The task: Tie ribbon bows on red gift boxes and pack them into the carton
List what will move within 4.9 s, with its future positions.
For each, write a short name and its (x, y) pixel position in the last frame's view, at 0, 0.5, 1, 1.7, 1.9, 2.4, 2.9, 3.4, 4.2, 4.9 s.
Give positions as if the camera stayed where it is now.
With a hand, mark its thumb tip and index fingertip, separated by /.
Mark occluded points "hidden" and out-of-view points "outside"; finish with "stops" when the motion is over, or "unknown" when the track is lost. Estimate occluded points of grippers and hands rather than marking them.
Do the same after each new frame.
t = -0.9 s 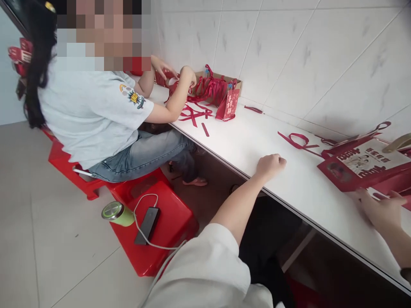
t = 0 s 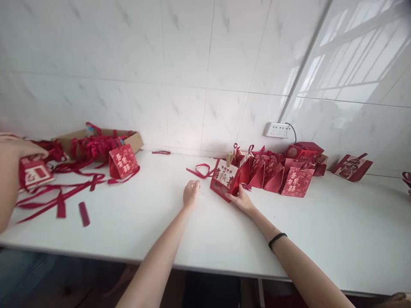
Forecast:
red windowed gift box with white label and gold loop: (225, 180) (222, 184) (223, 192) (225, 195) (224, 196) (226, 198) (227, 199) (227, 199) (227, 199) (226, 196)
left hand: (199, 180)/(200, 183) (217, 179)/(208, 166) (224, 172)/(225, 173) (224, 178)/(225, 184) (225, 178)/(225, 183) (226, 179)/(227, 184) (227, 182)/(227, 185) (226, 183)/(226, 186) (226, 184)/(221, 190) (222, 190)/(221, 191)
right hand: (226, 192)/(232, 182) (230, 199)/(225, 182) (235, 186)/(234, 172) (233, 184)/(230, 185) (233, 184)/(233, 183) (233, 183)/(231, 183) (232, 183)/(231, 185) (231, 183)/(230, 185) (232, 183)/(235, 186) (233, 200)/(227, 191)

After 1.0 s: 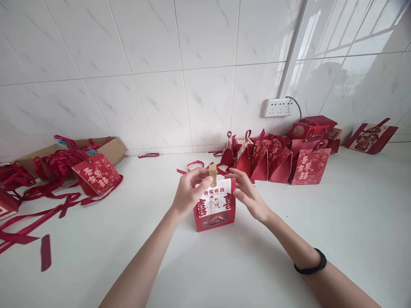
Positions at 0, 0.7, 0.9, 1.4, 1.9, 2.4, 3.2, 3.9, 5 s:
red windowed gift box with white label and gold loop: (215, 204) (216, 210) (216, 211) (219, 214) (220, 215) (220, 215) (220, 214) (222, 205) (226, 177)
left hand: (211, 177)/(214, 178) (213, 185)/(215, 193) (214, 186)/(216, 192) (216, 187)/(219, 192) (218, 191)/(218, 194) (217, 191)/(217, 195) (217, 193)/(213, 200) (215, 199)/(216, 198) (201, 182)/(206, 175)
right hand: (230, 192)/(227, 173) (226, 192)/(221, 195) (226, 191)/(225, 191) (225, 190)/(224, 191) (224, 192)/(223, 194) (224, 191)/(222, 193) (225, 191)/(230, 194) (230, 211)/(223, 198) (234, 178)/(232, 173)

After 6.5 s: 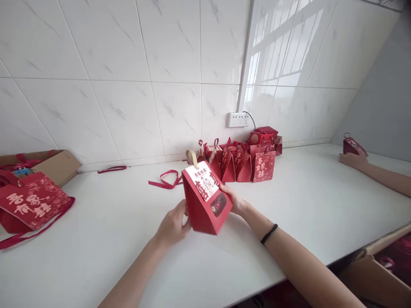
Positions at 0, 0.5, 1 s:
red windowed gift box with white label and gold loop: (206, 198) (266, 211) (364, 236)
left hand: (190, 216)/(197, 206) (196, 216)/(201, 218) (192, 211)/(194, 212)
right hand: (218, 184)/(209, 190) (286, 220)/(278, 205) (388, 249)/(340, 239)

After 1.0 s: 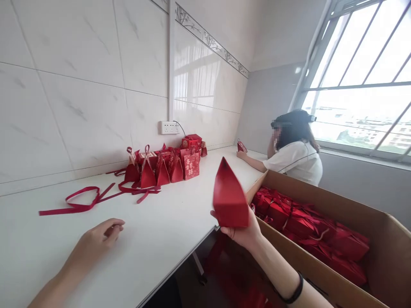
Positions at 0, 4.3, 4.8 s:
left hand: (118, 227)/(122, 228) (116, 245)/(121, 231) outside

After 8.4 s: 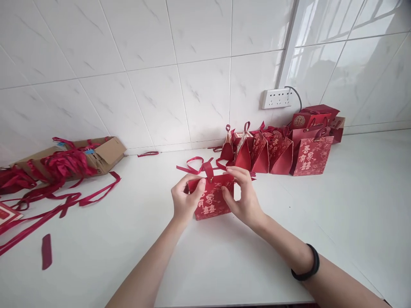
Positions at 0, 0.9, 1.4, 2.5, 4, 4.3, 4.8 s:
red floral gift box with red loop: (212, 197) (212, 202) (211, 202) (215, 204) (219, 206) stops
left hand: (204, 179)/(204, 185) (205, 177)/(207, 184) (205, 176)/(206, 185) (210, 180)/(210, 189) (215, 187)/(215, 190) (217, 186)/(215, 188) (213, 184)/(213, 190)
right hand: (226, 188)/(227, 172) (222, 192)/(211, 183) (221, 192)/(212, 185) (221, 186)/(222, 190) (224, 185)/(228, 189) (223, 184)/(227, 189) (223, 183)/(227, 186)

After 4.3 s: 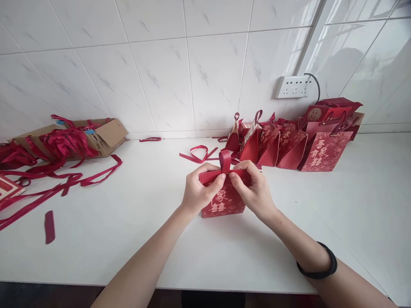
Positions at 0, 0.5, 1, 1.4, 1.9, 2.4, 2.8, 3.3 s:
red floral gift box with red loop: (223, 194) (223, 195) (227, 182) (232, 179) (221, 174) (219, 179) (210, 184) hidden
left hand: (225, 175)/(223, 177) (222, 172)/(221, 179) (201, 159)/(212, 172) (215, 168)/(220, 167) (198, 156)/(215, 167) (206, 164)/(211, 170) (205, 162)/(201, 165) (204, 165)/(209, 168)
right hand: (232, 173)/(236, 178) (232, 173)/(235, 176) (231, 168)/(222, 172) (232, 172)/(227, 179) (242, 161)/(230, 166) (241, 163)/(230, 168) (223, 181)/(219, 171) unknown

